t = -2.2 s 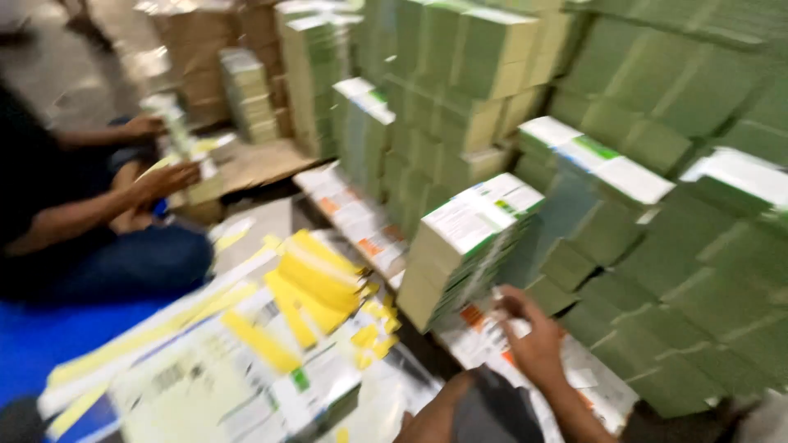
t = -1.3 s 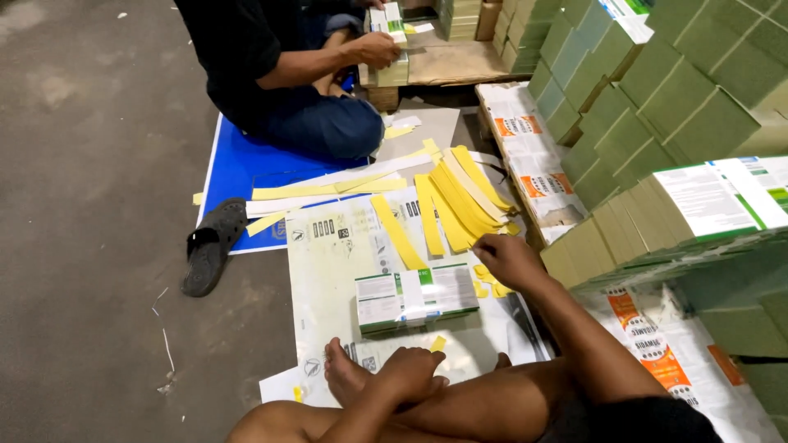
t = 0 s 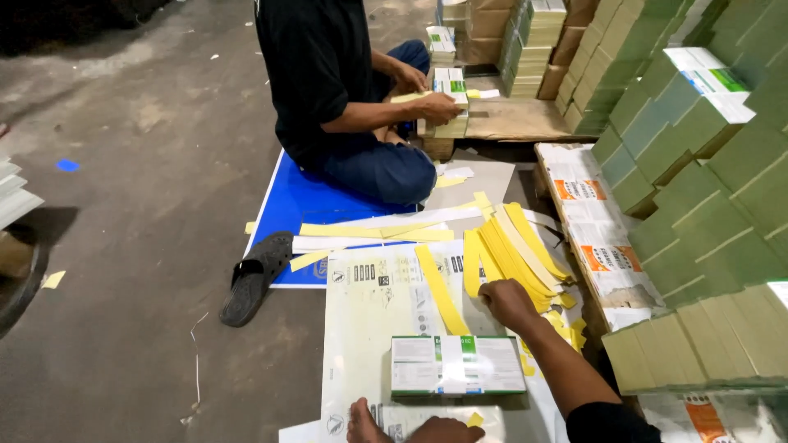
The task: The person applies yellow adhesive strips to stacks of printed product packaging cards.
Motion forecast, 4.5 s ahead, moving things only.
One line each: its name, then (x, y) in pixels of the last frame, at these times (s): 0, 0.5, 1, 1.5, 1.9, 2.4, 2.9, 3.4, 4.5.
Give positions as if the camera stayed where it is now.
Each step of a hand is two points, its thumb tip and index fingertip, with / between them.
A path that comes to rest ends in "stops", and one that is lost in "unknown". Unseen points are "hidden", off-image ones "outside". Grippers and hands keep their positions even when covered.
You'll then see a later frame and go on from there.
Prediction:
yellow adhesive strip with white back: (472, 263) (452, 308) (459, 336) (448, 324) (454, 345) (452, 358) (452, 365) (442, 349) (456, 346)
left hand: outside/(470, 442) (474, 410)/(473, 401) (451, 397)/(456, 401) (451, 400)/(452, 401) (453, 405)/(455, 401) (454, 406)/(453, 399) stops
right hand: (484, 295)/(480, 293) (483, 346)/(482, 338) (460, 414)/(459, 399) (461, 403)/(461, 378) (462, 402)/(464, 372) (461, 397)/(473, 381) (461, 400)/(472, 378) (460, 403)/(466, 376) (461, 404)/(464, 372)

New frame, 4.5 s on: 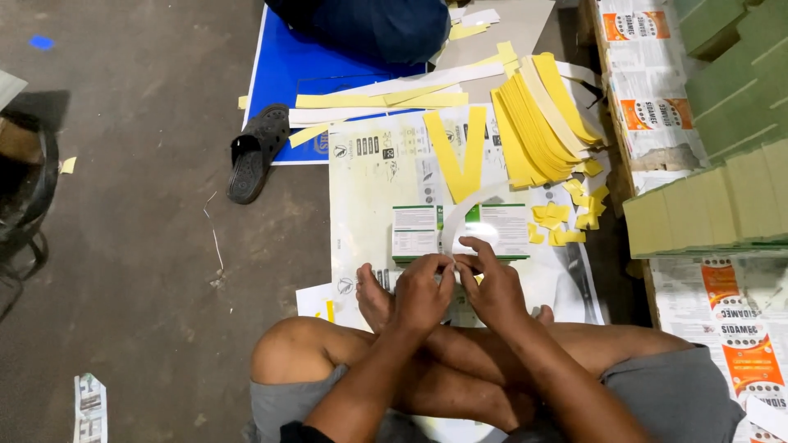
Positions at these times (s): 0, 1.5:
left hand: (451, 267)/(449, 261) (447, 266)/(449, 278)
right hand: (460, 268)/(464, 240) (589, 207)/(578, 201)

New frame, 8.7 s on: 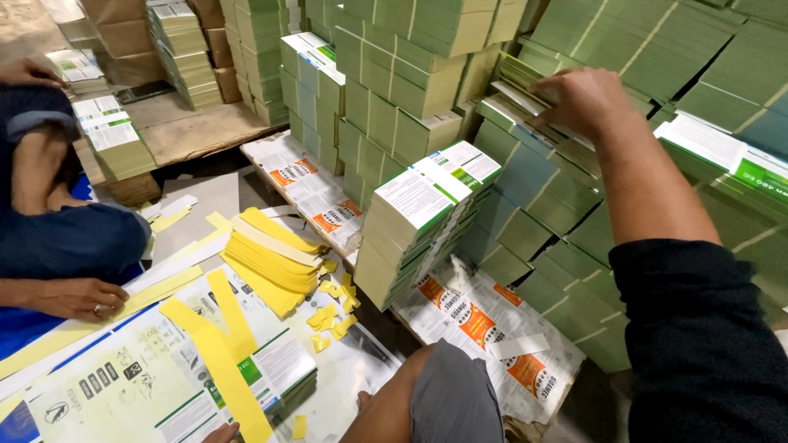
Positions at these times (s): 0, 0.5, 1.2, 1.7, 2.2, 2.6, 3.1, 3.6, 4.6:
stack of green and white printed cards: (548, 105) (551, 104) (546, 100) (548, 79) (549, 61) (554, 31) (235, 407) (227, 392) (230, 383)
right hand: (534, 132)/(531, 90) (539, 119)/(529, 94) (545, 110)/(535, 92) unknown

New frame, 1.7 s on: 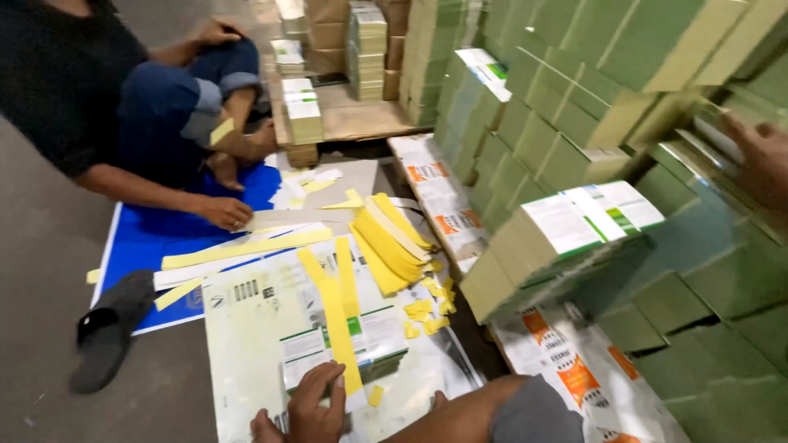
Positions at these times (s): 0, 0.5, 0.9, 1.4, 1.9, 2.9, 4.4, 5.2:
stack of green and white printed cards: (777, 130) (783, 109) outside (350, 356) (344, 341) (343, 334) (346, 332) (344, 338)
left hand: (335, 380)/(334, 368) (345, 367)/(345, 354) (355, 369)/(349, 346) (278, 366)/(313, 349) (284, 373)/(286, 344) (298, 363)/(258, 336) (284, 369)/(270, 350) (278, 363)/(278, 366)

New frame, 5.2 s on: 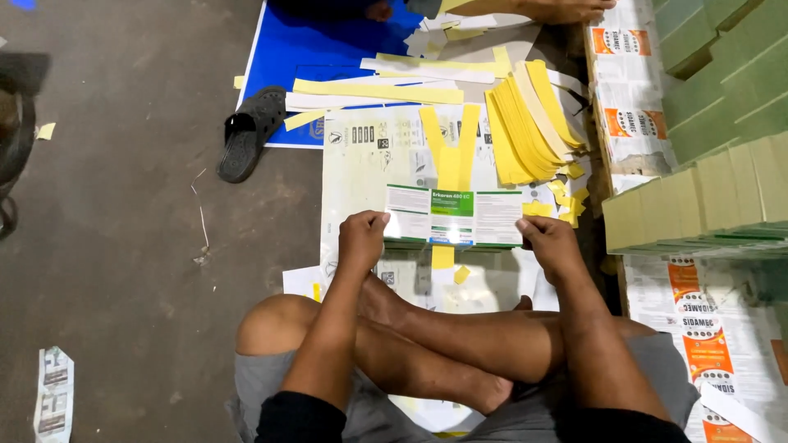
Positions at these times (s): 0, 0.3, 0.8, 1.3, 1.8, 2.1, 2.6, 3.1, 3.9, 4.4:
yellow adhesive strip with white back: (448, 172) (448, 172) (448, 172) (448, 172) (448, 172) (446, 176) (445, 171) (440, 209) (438, 211) (439, 222)
left hand: (386, 215)/(385, 218) (386, 215)/(384, 219) (385, 216)/(383, 218) (386, 220)/(380, 217) (428, 246)/(426, 234) (429, 245)/(429, 233) (429, 246)/(428, 230) (432, 243)/(427, 233) (431, 240)/(430, 217) (419, 240)/(433, 227)
right hand: (519, 222)/(515, 224) (516, 221)/(513, 222) (514, 222)/(514, 221) (511, 224)/(515, 224) (501, 206)/(516, 192) (453, 171)/(474, 139) (449, 169)/(458, 144) (453, 223)/(449, 211) (453, 239)/(445, 222) (447, 274)/(449, 261)

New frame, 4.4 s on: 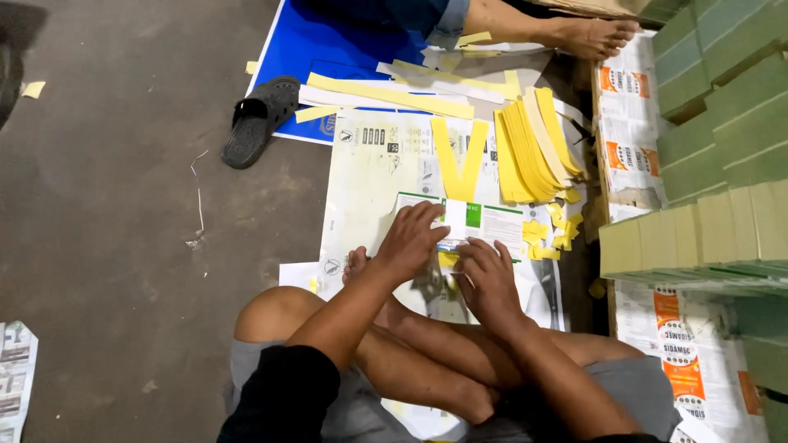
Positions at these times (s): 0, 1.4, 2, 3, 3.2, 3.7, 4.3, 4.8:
yellow adhesive strip with white back: (474, 160) (474, 160) (479, 156) (464, 225) (457, 181) (488, 195) (464, 179) (455, 201)
left hand: (430, 243)/(445, 231) (424, 237)/(444, 208) (426, 219)/(430, 193) (460, 230)/(456, 229) (470, 246)/(462, 247) (445, 253)/(444, 253) (453, 256)/(455, 253) (451, 254)/(452, 249)
right hand: (456, 277)/(459, 265) (446, 218)/(467, 192) (456, 204)/(477, 206) (473, 222)/(477, 216) (465, 248)/(468, 238) (454, 256)/(458, 240) (458, 254)/(468, 236) (460, 252)/(471, 241)

